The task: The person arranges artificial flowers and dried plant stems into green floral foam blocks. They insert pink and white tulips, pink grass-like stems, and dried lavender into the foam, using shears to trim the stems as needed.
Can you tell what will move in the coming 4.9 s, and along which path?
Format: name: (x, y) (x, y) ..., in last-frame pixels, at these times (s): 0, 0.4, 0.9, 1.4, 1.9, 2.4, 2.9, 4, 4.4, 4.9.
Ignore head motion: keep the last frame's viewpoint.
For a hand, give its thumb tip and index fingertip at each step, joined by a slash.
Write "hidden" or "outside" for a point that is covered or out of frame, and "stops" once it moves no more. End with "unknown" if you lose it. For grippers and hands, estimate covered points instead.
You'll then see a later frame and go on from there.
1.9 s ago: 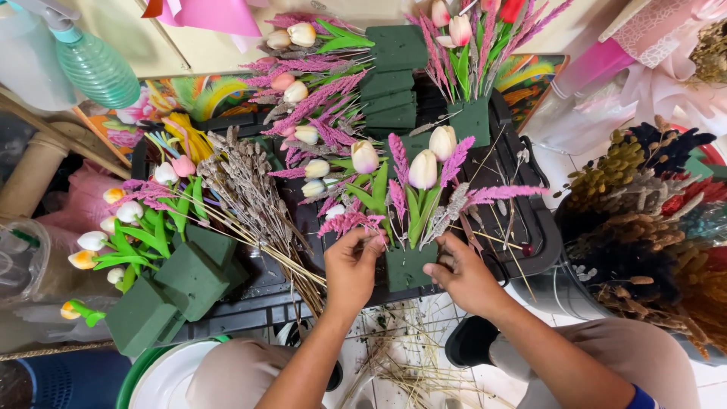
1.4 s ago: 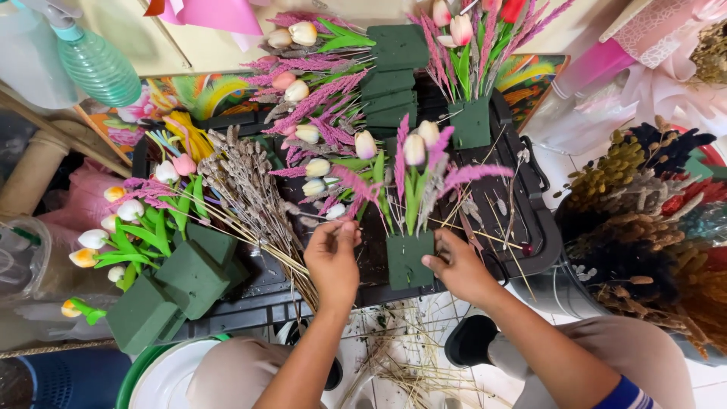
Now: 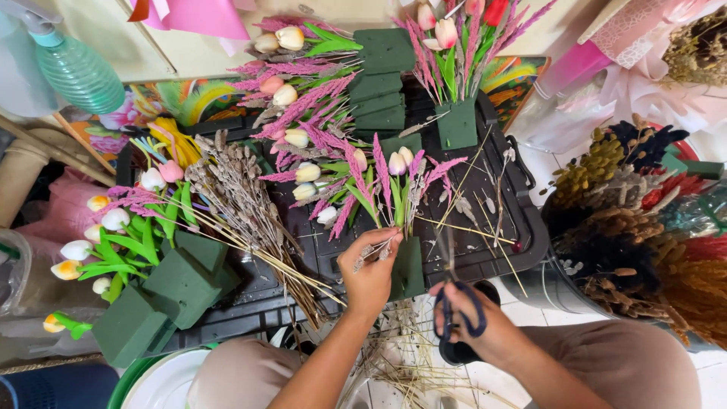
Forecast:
dark blue-handled scissors: (453, 284) (439, 286) (441, 285) (471, 242) (456, 237) stops
short dried lavender sprig: (373, 251) (387, 262) (392, 265) (334, 233) (350, 238) hidden hidden hidden hidden hidden
left hand: (398, 242)/(397, 234) (414, 251)/(414, 243) (419, 254)/(419, 247) (364, 230)/(361, 228) (371, 242)/(368, 240) (362, 232)/(364, 230) (368, 237)/(371, 240) (374, 242)/(373, 241) stops
right hand: (448, 286)/(430, 297) (428, 294)/(415, 301) (429, 296)/(418, 302) (467, 262)/(479, 251) (416, 254)/(417, 243) (417, 258)/(413, 237) (415, 257)/(414, 242) (414, 256)/(412, 240) (414, 255)/(412, 237) (412, 253)/(411, 232)

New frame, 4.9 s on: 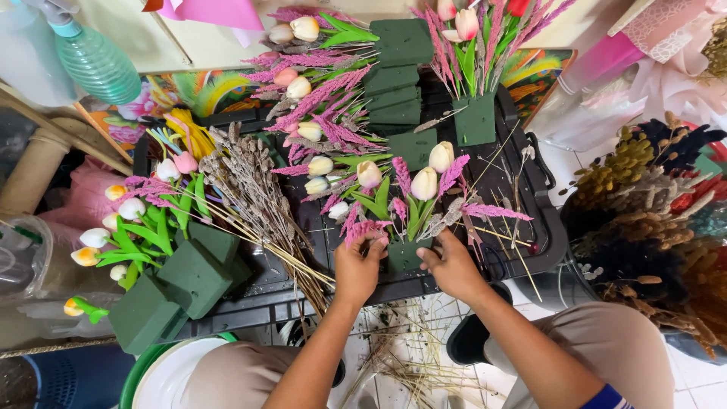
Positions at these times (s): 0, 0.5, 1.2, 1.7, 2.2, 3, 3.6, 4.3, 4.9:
green foam block with tulip arrangement: (409, 233) (407, 228) (403, 224) (409, 232) (412, 217) (428, 223) stops
dark blue-handled scissors: (474, 242) (474, 242) (474, 242) (474, 242) (474, 242) (474, 242) (473, 246) (479, 246) (428, 283)
long branched dried lavender stem: hidden hidden hidden hidden hidden (277, 156) (398, 137) (395, 131) (419, 138)
left hand: (385, 242)/(385, 240) (380, 238)/(380, 229) (380, 240)/(377, 228) (380, 248)/(379, 243) (369, 241)/(373, 229) (349, 242)/(351, 240) (390, 259)/(390, 255) (382, 253)/(378, 249) (387, 255)/(383, 249)
right hand: (424, 252)/(423, 230) (423, 247)/(424, 234) (423, 248)/(417, 225) (427, 251)/(423, 235) (431, 246)/(425, 231) (445, 250)/(449, 250) (481, 264)/(501, 243) (476, 271)/(488, 246) (422, 285)/(414, 284)

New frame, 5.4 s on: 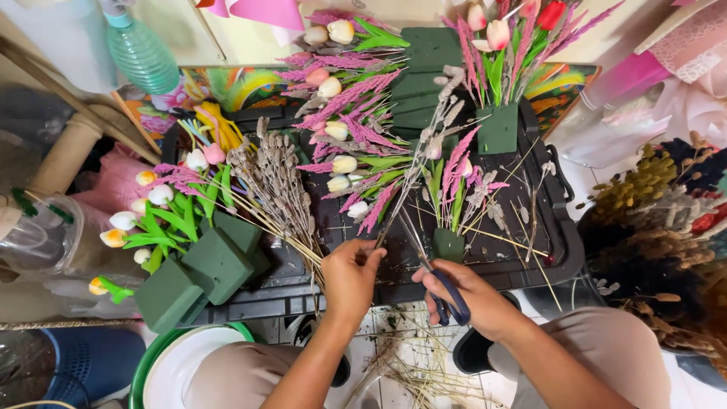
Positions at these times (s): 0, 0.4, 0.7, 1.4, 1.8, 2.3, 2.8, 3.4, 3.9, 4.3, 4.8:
dark blue-handled scissors: (431, 270) (421, 270) (418, 271) (419, 269) (413, 269) (499, 227) (515, 240) (518, 246) (497, 248) (531, 252) (531, 252)
long branched dried lavender stem: (427, 142) (415, 139) (413, 148) (423, 138) (410, 149) (411, 165) (412, 164) (410, 156) (438, 166) (480, 216) (471, 221)
left hand: (383, 251)/(378, 245) (371, 249)/(366, 245) (372, 250)/(367, 246) (387, 258)/(385, 250) (385, 257)/(384, 253) (342, 219)/(314, 201) (413, 226)/(407, 223) (395, 233)/(401, 229) (403, 247)/(411, 242) (411, 263)/(420, 262) (386, 248)/(396, 247)
right hand: (425, 277)/(414, 282) (420, 276)/(410, 284) (415, 279)/(405, 286) (408, 285)/(410, 291) (401, 283)/(417, 294) (480, 243)/(505, 242) (487, 271)/(507, 261) (488, 278)/(506, 265) (486, 275)/(493, 265) (520, 210)/(526, 181) (531, 204)/(529, 195)

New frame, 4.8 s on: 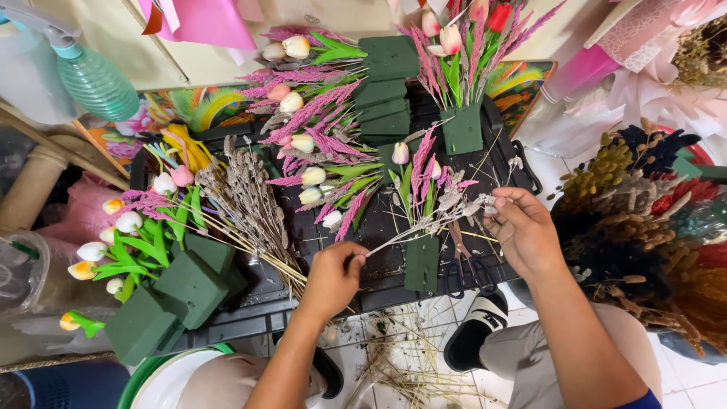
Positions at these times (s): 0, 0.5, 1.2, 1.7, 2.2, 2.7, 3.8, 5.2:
green foam block with tulip arrangement: (423, 229) (423, 229) (423, 229) (423, 229) (423, 229) (423, 229) (430, 241) (420, 250)
long branched dried lavender stem: (440, 223) (435, 225) (411, 225) (429, 187) (454, 190) (456, 193) (506, 180) (460, 154)
left hand: (360, 257)/(370, 255) (350, 250)/(359, 248) (331, 249)/(340, 249) (389, 265)/(395, 257) (425, 264)/(429, 259) (425, 267)/(429, 263) (411, 277)/(415, 261) (401, 281)/(406, 266)
right hand: (498, 201)/(496, 193) (498, 198)/(495, 197) (503, 210)/(500, 199) (443, 246)/(434, 239) (429, 248)/(429, 247) (431, 255)/(432, 251) (476, 230)/(479, 216) (442, 244)/(437, 235)

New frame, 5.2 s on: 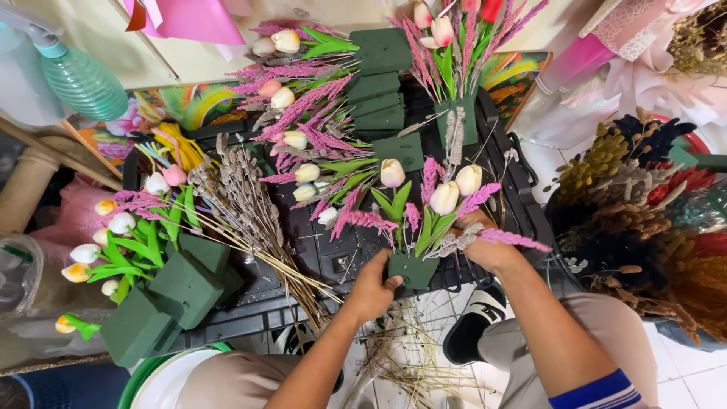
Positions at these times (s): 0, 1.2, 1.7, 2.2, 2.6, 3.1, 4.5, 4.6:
long branched dried lavender stem: (456, 148) (463, 165) (483, 143) (491, 141) (487, 145) (481, 145) (474, 145) (472, 145)
right hand: (439, 240)/(434, 230) (464, 248)/(462, 244) (469, 226)/(466, 224) (465, 202)/(462, 205) (468, 222)/(452, 220) (453, 225)/(446, 233) (449, 220)/(453, 225) (448, 219)/(450, 226)

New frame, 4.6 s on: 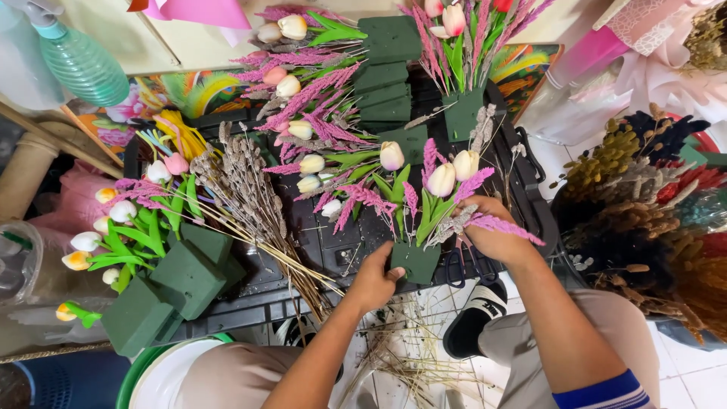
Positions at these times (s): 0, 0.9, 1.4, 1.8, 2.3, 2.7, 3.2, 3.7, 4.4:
long branched dried lavender stem: (480, 139) (472, 133) (452, 144) (461, 140) (454, 138) (429, 133) (442, 130) (427, 133) (431, 137)
right hand: (453, 213)/(456, 220) (457, 200)/(453, 182) (459, 206)/(457, 199) (459, 232)/(457, 230) (468, 253)/(466, 254) (461, 251)/(460, 255) (432, 192)/(435, 198) (433, 183)/(433, 190) (450, 233)/(448, 227)

